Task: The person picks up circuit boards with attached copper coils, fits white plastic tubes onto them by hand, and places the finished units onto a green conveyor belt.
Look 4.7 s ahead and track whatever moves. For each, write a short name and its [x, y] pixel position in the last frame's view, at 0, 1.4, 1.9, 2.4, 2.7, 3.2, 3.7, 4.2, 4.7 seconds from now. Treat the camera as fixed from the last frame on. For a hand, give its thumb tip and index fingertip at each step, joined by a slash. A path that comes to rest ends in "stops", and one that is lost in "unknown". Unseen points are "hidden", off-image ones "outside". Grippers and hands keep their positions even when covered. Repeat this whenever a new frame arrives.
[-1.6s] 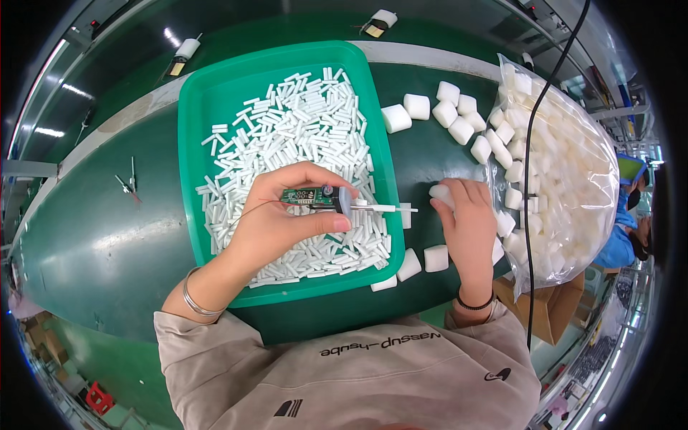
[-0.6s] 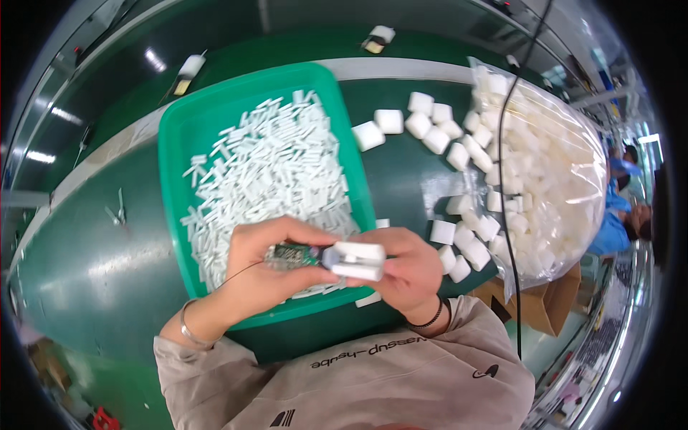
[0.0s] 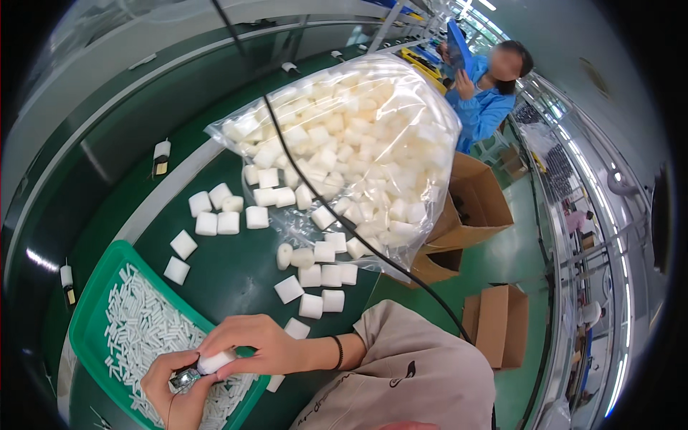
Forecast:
circuit board unit with metal rod: [185, 378] [184, 374] [179, 382] [58, 347] hidden hidden hidden hidden hidden
circuit board unit with metal rod: hidden hidden hidden hidden [56, 336] [64, 333] [80, 327] [158, 363] [200, 378]
white foam cylinder: [216, 360] [211, 356] [205, 363] [62, 327] hidden hidden hidden hidden hidden
small white plastic tube: hidden hidden hidden hidden hidden hidden [225, 390] [211, 340] [214, 362]
left hand: [211, 379]/[191, 361] [209, 370]/[184, 348] [203, 373]/[186, 357] [74, 334]/[65, 328] unknown
right hand: [226, 375]/[208, 351] [226, 352]/[214, 338] [225, 355]/[213, 345] [225, 344]/[209, 324] [238, 377]/[215, 369] [244, 384]/[229, 379] [229, 385]/[223, 383] [213, 346]/[207, 338] [218, 361]/[213, 354]

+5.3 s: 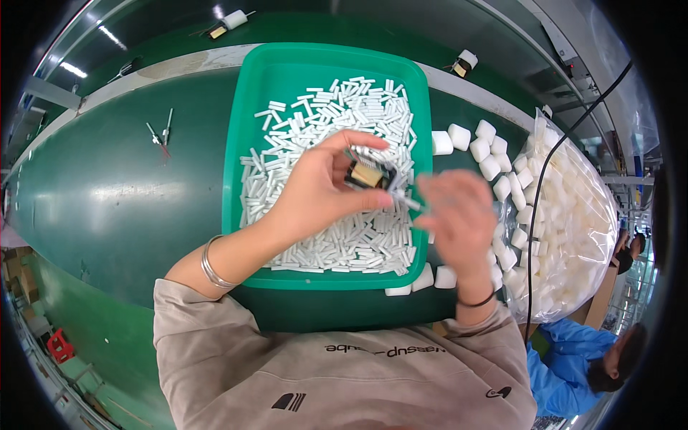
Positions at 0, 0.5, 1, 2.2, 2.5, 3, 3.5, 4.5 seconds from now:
circuit board unit with metal rod: [369, 172] [353, 153] [366, 196] [370, 209] [367, 209] [248, 62] [244, 51] [235, 20]
circuit board unit with metal rod: [128, 68] [128, 68] [128, 68] [128, 68] [128, 68] [128, 68] [128, 68] [345, 153]
white foam cylinder: [442, 143] [468, 167] [423, 212] [418, 216] [415, 216] [286, 59] [275, 46] [247, 12]
small white plastic tube: [410, 202] [415, 167] hidden hidden hidden hidden hidden hidden
left hand: [389, 206]/[386, 150] [382, 182]/[373, 137] [391, 230]/[386, 190] [396, 237]/[401, 197] [395, 237]/[408, 205] [264, 70]/[265, 54] [205, 30]/[178, 18] [375, 188]/[371, 138]
right hand: [428, 204]/[433, 185] [456, 179]/[465, 159] [412, 220]/[432, 194] [427, 229]/[443, 209] [407, 231]/[433, 206] [384, 229]/[402, 198] [366, 244]/[369, 224] [401, 225]/[405, 212]

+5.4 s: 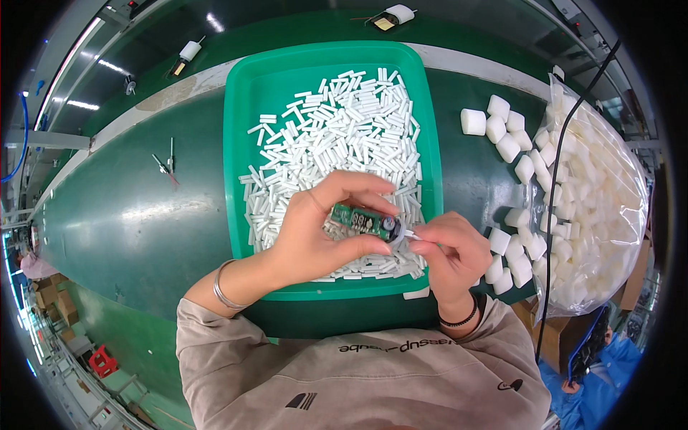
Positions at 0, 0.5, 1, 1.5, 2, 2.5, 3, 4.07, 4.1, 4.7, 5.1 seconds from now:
circuit board unit with metal rod: [365, 221] [356, 207] [328, 169] [328, 189] [351, 223] [354, 234] [136, 93] [142, 81] stops
circuit board unit with metal rod: [130, 85] [130, 85] [130, 85] [130, 85] [130, 85] [130, 85] [130, 85] [295, 126] [315, 146] [345, 204] [361, 225]
white foam cylinder: [473, 121] [473, 121] [476, 133] [426, 198] [413, 239] [410, 242] [148, 80] [151, 66] stops
small white plastic tube: [411, 233] [408, 203] [404, 170] [403, 191] hidden hidden hidden hidden hidden hidden hidden
small white plastic tube: hidden hidden hidden hidden hidden hidden hidden [411, 219] [417, 215] [433, 215] [409, 231]
left hand: [390, 258]/[387, 190] [383, 230]/[375, 174] [355, 181]/[348, 147] [358, 211]/[343, 168] [380, 251]/[376, 210] [379, 250]/[384, 218] [143, 88]/[131, 95] [332, 148]/[324, 100] [347, 169]/[338, 118] [373, 230]/[364, 178] [385, 250]/[389, 192]
right hand: [409, 240]/[422, 228] [403, 230]/[411, 217] [477, 144]/[478, 117] [418, 214]/[433, 179] [389, 264]/[432, 228] [388, 252]/[445, 217] [365, 264]/[368, 227] [407, 229]/[407, 215] [411, 224]/[413, 209] [428, 218]/[429, 206] [409, 237]/[418, 224]

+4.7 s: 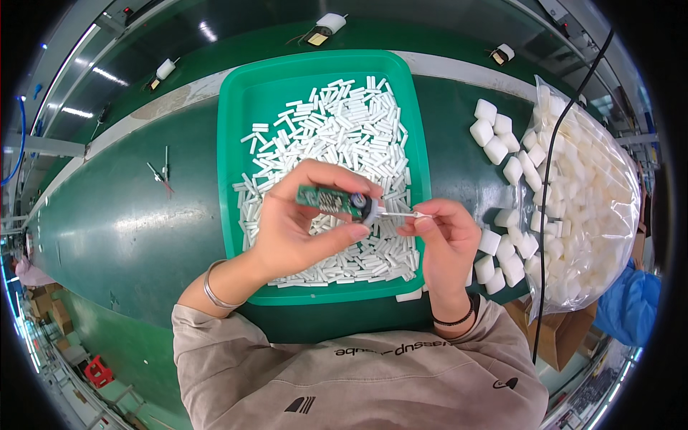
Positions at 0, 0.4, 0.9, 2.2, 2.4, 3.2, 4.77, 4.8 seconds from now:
circuit board unit with metal rod: [335, 202] [352, 222] [325, 184] [326, 197] [327, 206] [350, 235] [168, 80] [168, 80]
circuit board unit with metal rod: [102, 115] [102, 115] [102, 115] [102, 115] [102, 115] [102, 115] [311, 135] [325, 153]
white foam cylinder: [482, 131] [482, 131] [482, 131] [405, 213] [405, 219] [403, 242] [178, 62] [178, 62]
small white plastic tube: [423, 216] [399, 232] [390, 194] [398, 202] hidden hidden hidden hidden
left hand: [364, 231]/[354, 180] [376, 251]/[378, 194] [360, 207]/[345, 146] [356, 221]/[340, 178] [358, 237]/[344, 191] [374, 254]/[371, 222] [326, 144]/[320, 101] [341, 173]/[332, 123]
right hand: [418, 219]/[419, 207] [400, 238]/[407, 225] [469, 169]/[480, 145] [403, 225]/[414, 194] [398, 234]/[412, 209] [386, 252]/[408, 231] [386, 228]/[380, 220] [388, 225]/[383, 217]

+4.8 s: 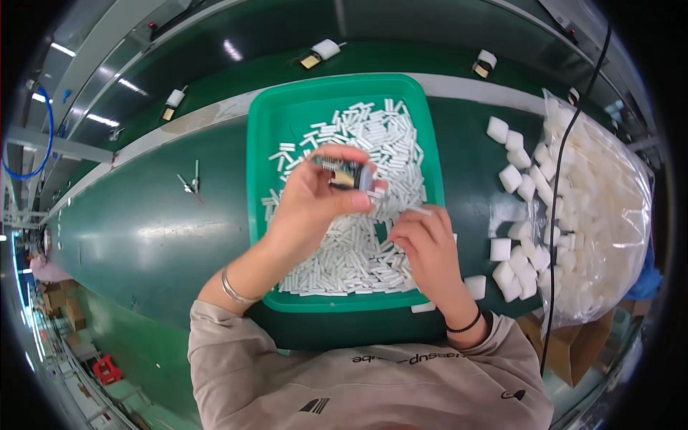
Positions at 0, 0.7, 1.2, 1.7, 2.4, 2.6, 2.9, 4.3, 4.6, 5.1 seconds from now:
circuit board unit with metal rod: [346, 174] [349, 200] [372, 231] [373, 219] [335, 198] [343, 218] [361, 233] [149, 125] [151, 124] [160, 120]
circuit board unit with metal rod: [114, 134] [114, 134] [114, 134] [114, 134] [114, 134] [114, 134] [114, 134] [114, 134] [159, 49] [160, 34]
white foam cylinder: [498, 129] [498, 129] [498, 129] [498, 129] [481, 143] [435, 221] [420, 238] [157, 105] [183, 99] [183, 99]
small white plastic tube: hidden [430, 228] [409, 238] [402, 237] [409, 192] [410, 213] hidden hidden hidden hidden
left hand: [361, 190]/[353, 145] [375, 233]/[366, 186] [390, 254]/[394, 212] [390, 241]/[383, 189] [374, 210]/[364, 179] [375, 234]/[360, 198] [387, 258]/[383, 222] [151, 115]/[136, 125] [173, 95]/[151, 101] [181, 61]/[161, 62]
right hand: [405, 240]/[400, 232] [426, 236]/[430, 219] [417, 244]/[425, 233] [410, 242]/[417, 231] [483, 155]/[492, 138] [430, 237]/[449, 208] [410, 249]/[441, 225] [396, 250]/[397, 230] [395, 248]/[396, 218] [394, 262]/[398, 247]

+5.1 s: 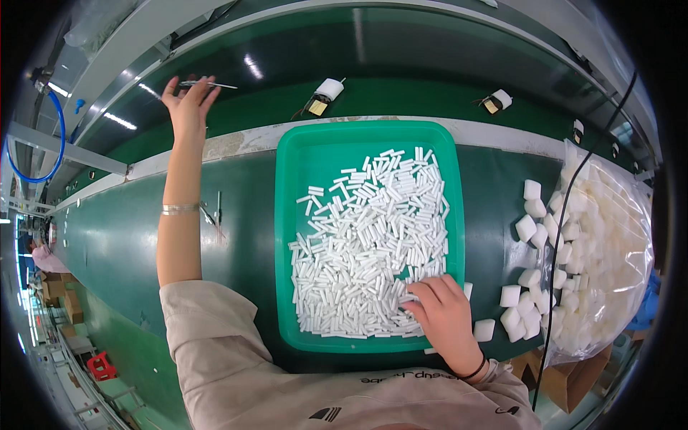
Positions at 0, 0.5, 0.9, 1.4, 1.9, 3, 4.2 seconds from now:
circuit board unit with metal rod: [180, 149] [221, 166] stops
circuit board unit with metal rod: [193, 84] [368, 230] [359, 232] [356, 243] [386, 259] [389, 265] [379, 258]
white foam cylinder: [526, 228] [526, 228] [526, 228] [526, 228] [526, 228] [526, 228] [441, 293]
small white plastic tube: hidden [436, 290] [434, 295] [436, 290] [434, 292] hidden [451, 281]
left hand: [202, 83]/[180, 81] [400, 280]/[395, 191] [401, 289]/[386, 193] [404, 301]/[394, 215] [422, 308]/[421, 233] [421, 304]/[396, 208] [415, 299]/[416, 269]
right hand: [410, 305]/[415, 293] [432, 297]/[435, 284] [434, 303]/[435, 291] [437, 297]/[434, 290] [441, 297]/[445, 290] [436, 304]/[449, 288] [432, 304]/[464, 276]

